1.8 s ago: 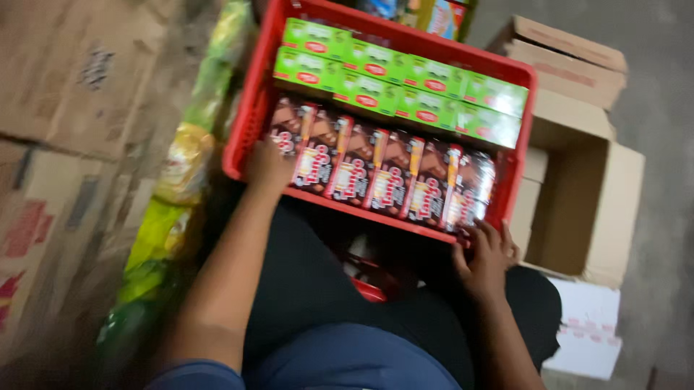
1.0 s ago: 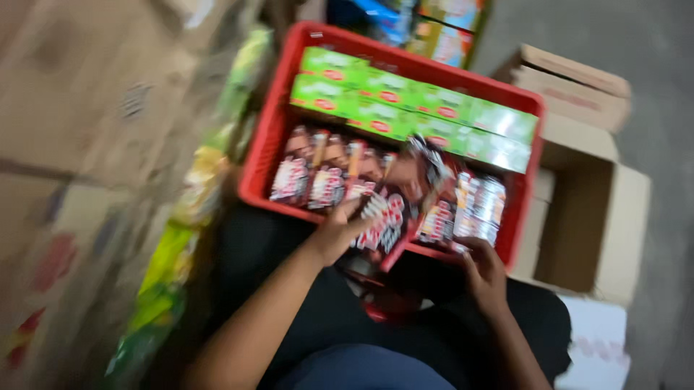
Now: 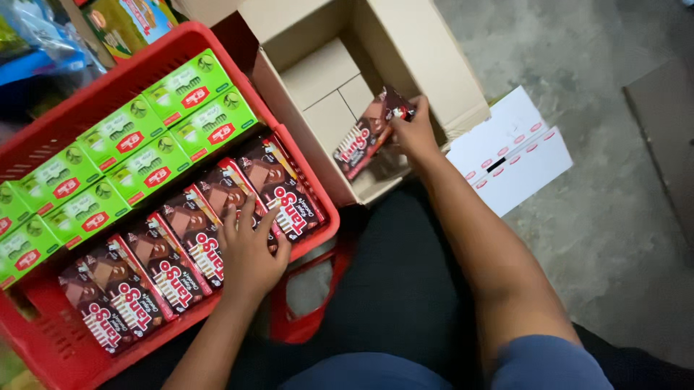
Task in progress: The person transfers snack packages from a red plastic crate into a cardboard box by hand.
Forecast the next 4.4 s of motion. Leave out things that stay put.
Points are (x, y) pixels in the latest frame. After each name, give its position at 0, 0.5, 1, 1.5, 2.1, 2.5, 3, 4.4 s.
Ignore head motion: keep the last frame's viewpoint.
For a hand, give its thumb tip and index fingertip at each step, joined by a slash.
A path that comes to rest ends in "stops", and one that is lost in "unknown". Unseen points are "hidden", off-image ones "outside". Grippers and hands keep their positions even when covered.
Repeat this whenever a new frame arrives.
Tango chocolate wafer pack: (372, 133) (371, 147) (368, 145) (370, 165) (370, 169) (373, 164) stops
Tango chocolate wafer pack: (127, 289) (127, 289) (127, 289) (127, 289) (127, 289) (127, 289) (127, 289) (190, 334)
left hand: (281, 238)/(277, 210) (282, 241)/(279, 209) (281, 241)/(279, 210) (279, 242)/(277, 212) (277, 241)/(274, 211) (274, 236)/(272, 213) (172, 284)/(167, 273) (158, 375)/(151, 345)
right hand: (394, 123)/(405, 105) (400, 140)/(413, 113) (389, 136)/(396, 130) (379, 153)/(365, 147) (384, 170)/(370, 144) (367, 145)/(361, 125) (310, 256)/(293, 248) (179, 350)/(130, 348)

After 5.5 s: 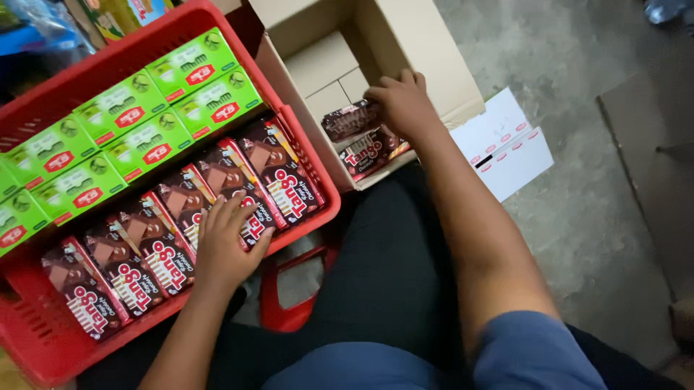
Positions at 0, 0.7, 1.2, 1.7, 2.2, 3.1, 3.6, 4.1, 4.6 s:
Tango chocolate wafer pack: (158, 246) (158, 246) (158, 246) (158, 246) (158, 246) (158, 246) (158, 246) (152, 245) (111, 250)
left hand: (270, 232)/(256, 207) (266, 231)/(256, 208) (266, 234)/(256, 215) (265, 233)/(255, 216) (262, 233)/(253, 216) (251, 228)/(248, 220) (137, 271)/(133, 262) (148, 271)/(150, 266) (105, 282)/(79, 271)
right hand: (383, 114)/(367, 101) (361, 120)/(348, 101) (345, 145)/(339, 116) (351, 144)/(329, 115) (335, 144)/(322, 118) (329, 175)/(319, 159) (296, 247)/(279, 236) (297, 252)/(278, 233) (276, 255)/(264, 244)

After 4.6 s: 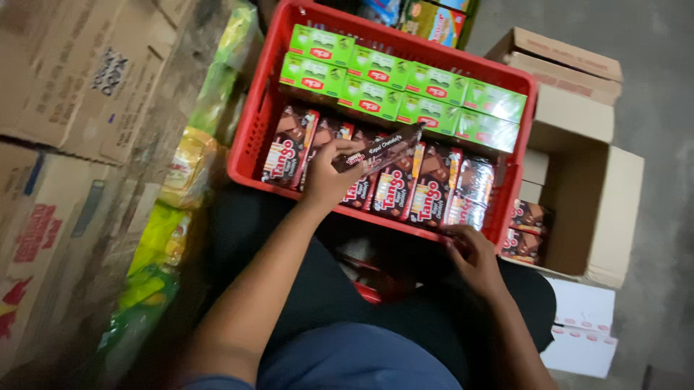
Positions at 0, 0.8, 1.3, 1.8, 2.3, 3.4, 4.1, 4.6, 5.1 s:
Tango chocolate wafer pack: (380, 151) (549, 232) (566, 200) (520, 181) (532, 184) stops
Tango chocolate wafer pack: (396, 182) (396, 182) (396, 182) (396, 182) (396, 182) (396, 182) (396, 182) (396, 182) (406, 168)
left hand: (364, 164)/(356, 144) (445, 214)/(451, 202) (458, 240)/(454, 218) (455, 237)/(460, 216) (453, 240)/(458, 216) (454, 238)/(454, 215) (417, 192)/(424, 189) (391, 188)/(373, 183) (400, 182)/(386, 164)
right hand: (443, 245)/(442, 232) (580, 248)/(571, 238) (572, 219)/(581, 199) (530, 191)/(523, 168) (517, 193)/(533, 170) (497, 213)/(519, 194) (479, 238)/(511, 215) stops

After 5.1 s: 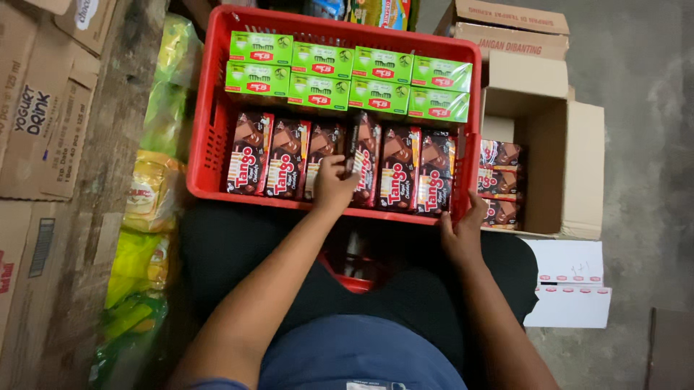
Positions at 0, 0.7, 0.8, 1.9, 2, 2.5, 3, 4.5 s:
Tango chocolate wafer pack: (363, 160) (403, 222) (416, 227) (488, 130) (485, 129) (497, 126) (499, 125) (504, 124)
left hand: (358, 176)/(343, 160) (407, 214)/(413, 196) (420, 223)/(426, 199) (419, 199)/(419, 183) (418, 199)/(422, 181) (416, 199)/(419, 182) (414, 200)/(415, 183) (404, 186)/(383, 177)
right hand: (444, 215)/(469, 192) (431, 230)/(433, 200) (443, 237)/(442, 216) (501, 123)/(498, 116) (503, 132)/(499, 114) (476, 148)/(485, 128) (478, 147)/(499, 130) (431, 218)/(448, 192)

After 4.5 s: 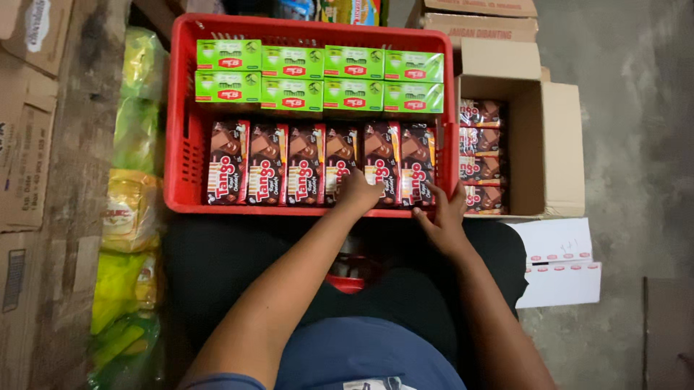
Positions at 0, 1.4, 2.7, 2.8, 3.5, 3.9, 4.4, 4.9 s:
Tango chocolate wafer pack: (381, 163) (523, 177) (470, 204) (471, 202) (485, 197) stops
left hand: (383, 185)/(361, 177) (402, 201)/(400, 194) (399, 193)/(396, 195) (398, 191)/(396, 194) (383, 186)/(386, 185) (316, 169)/(318, 166) (423, 189)/(401, 183) (420, 187)/(402, 173)
right hand: (412, 215)/(426, 187) (534, 191)/(547, 175) (472, 209)/(466, 186) (467, 213)/(467, 186) (477, 198)/(476, 186) (433, 203)/(428, 193) (447, 211)/(439, 203) (447, 213)/(438, 207)

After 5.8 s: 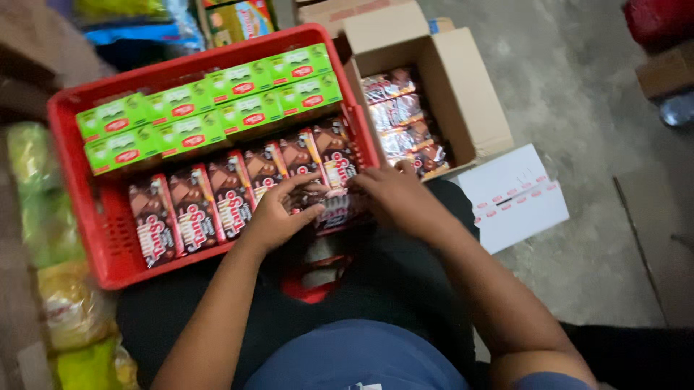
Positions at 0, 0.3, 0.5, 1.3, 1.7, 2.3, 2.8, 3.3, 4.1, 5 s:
Tango chocolate wafer pack: (334, 206) (433, 143) (438, 128) (401, 139) (402, 138) stops
Tango chocolate wafer pack: (155, 221) (155, 221) (155, 221) (155, 221) (155, 221) (155, 221) (155, 221) (155, 221) (153, 204) (231, 233)
left hand: (324, 209)/(321, 175) (333, 195)/(332, 191) (338, 196)/(333, 200) (334, 189)/(329, 201) (333, 190)/(328, 202) (332, 190)/(326, 202) (328, 186)/(322, 196) (271, 200)/(273, 198) (155, 230)/(134, 227) (208, 236)/(198, 220)
right hand: (371, 205)/(352, 186) (444, 144)/(455, 133) (449, 132)/(453, 119) (398, 131)/(395, 126) (394, 147)/(400, 122) (391, 150)/(391, 129) (389, 149)/(384, 134) (339, 200)/(329, 185) (339, 192)/(330, 185) (255, 232)/(223, 194)

